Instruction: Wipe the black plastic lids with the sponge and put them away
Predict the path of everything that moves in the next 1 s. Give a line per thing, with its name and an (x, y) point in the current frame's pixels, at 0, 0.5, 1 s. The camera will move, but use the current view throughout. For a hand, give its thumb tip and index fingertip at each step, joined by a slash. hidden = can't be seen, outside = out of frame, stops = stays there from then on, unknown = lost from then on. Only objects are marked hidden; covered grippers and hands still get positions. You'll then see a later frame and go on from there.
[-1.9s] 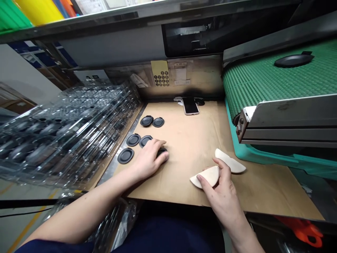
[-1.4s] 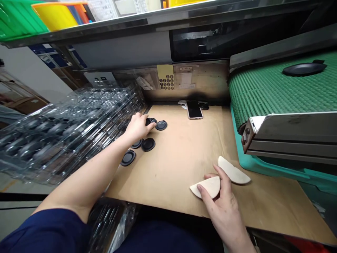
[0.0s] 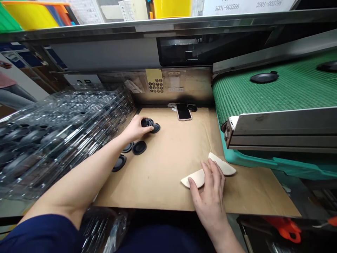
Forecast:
stack of black plastic lids: (147, 123) (142, 170) (128, 228)
orange air blow gun: (284, 228) (284, 228) outside
left hand: (153, 128)/(148, 121) (151, 175)/(149, 155) (145, 229)/(149, 192)
right hand: (194, 178)/(203, 162) (228, 220)/(228, 215) (287, 246)/(289, 232)

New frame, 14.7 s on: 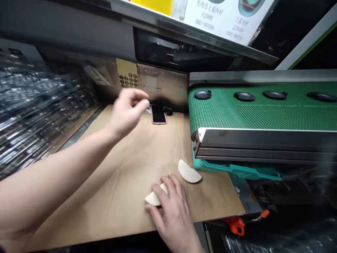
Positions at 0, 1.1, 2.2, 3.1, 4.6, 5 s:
white half-round sponge: (156, 196) (158, 202) (123, 211) (120, 230) (114, 228) (122, 230)
black oval plastic lid: (203, 94) (135, 170) (122, 206) (126, 207) (122, 207) (121, 209)
left hand: (149, 105)/(147, 100) (135, 166)/(146, 156) (119, 186)/(143, 180) (124, 185)/(142, 195) (105, 185)/(137, 195) (116, 189)/(133, 194)
right hand: (152, 205)/(153, 189) (155, 209)/(155, 191) (127, 216)/(124, 206) (122, 228)/(123, 219) (116, 230)/(118, 219) (123, 231)/(124, 222)

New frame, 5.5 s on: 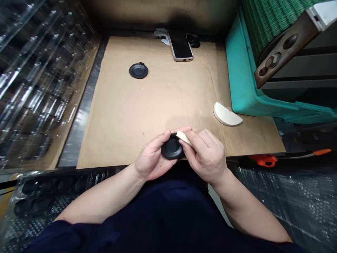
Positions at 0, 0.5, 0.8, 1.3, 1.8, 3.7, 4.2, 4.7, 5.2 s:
white half-round sponge: (184, 138) (181, 152) (181, 152) (173, 164) (170, 165) (196, 152) (196, 178) (196, 221) (208, 140)
black oval plastic lid: (172, 147) (171, 145) (170, 145) (168, 148) (170, 147) (171, 149) (155, 151) (119, 105) (113, 101)
left hand: (170, 130)/(189, 130) (166, 128)/(187, 128) (165, 128)/(186, 131) (146, 122)/(186, 134) (149, 122)/(187, 136) (164, 128)/(189, 127) (173, 165)/(136, 119) (134, 100)/(134, 103) (122, 78)/(117, 78)
right hand: (184, 144)/(182, 135) (182, 155)/(179, 148) (179, 156)/(178, 149) (178, 165)/(175, 158) (175, 165)/(169, 161) (194, 156)/(192, 148) unknown

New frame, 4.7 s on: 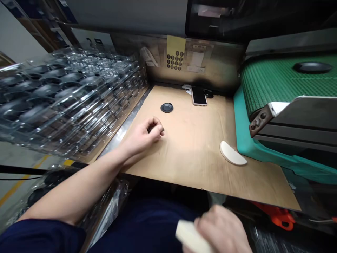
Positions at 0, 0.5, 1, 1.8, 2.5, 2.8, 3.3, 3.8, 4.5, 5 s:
white half-round sponge: (191, 237) (211, 170) (210, 170) (204, 169) (204, 171) (190, 179) (172, 167) (177, 168) (171, 171) (186, 191)
black oval plastic lid: (167, 108) (167, 108) (177, 110) (185, 167) (178, 161) (178, 162) (177, 156) (176, 160) stops
black oval plastic lid: (153, 129) (145, 124) (147, 123) stops
left hand: (162, 127)/(160, 129) (155, 110)/(152, 109) (181, 111)/(180, 109) (190, 161)/(189, 154) (174, 146)/(193, 147) (168, 143)/(194, 148) (168, 141)/(184, 158) (165, 140)/(184, 158) (163, 139)/(183, 157) (161, 139)/(189, 152)
right hand: (198, 212)/(193, 215) (209, 170)/(210, 161) (208, 171)/(207, 163) (202, 171)/(202, 161) (200, 172)/(201, 166) (189, 180)/(189, 171) (172, 170)/(173, 163) (174, 173)/(173, 165) (172, 177)/(170, 169) (186, 193)/(186, 184)

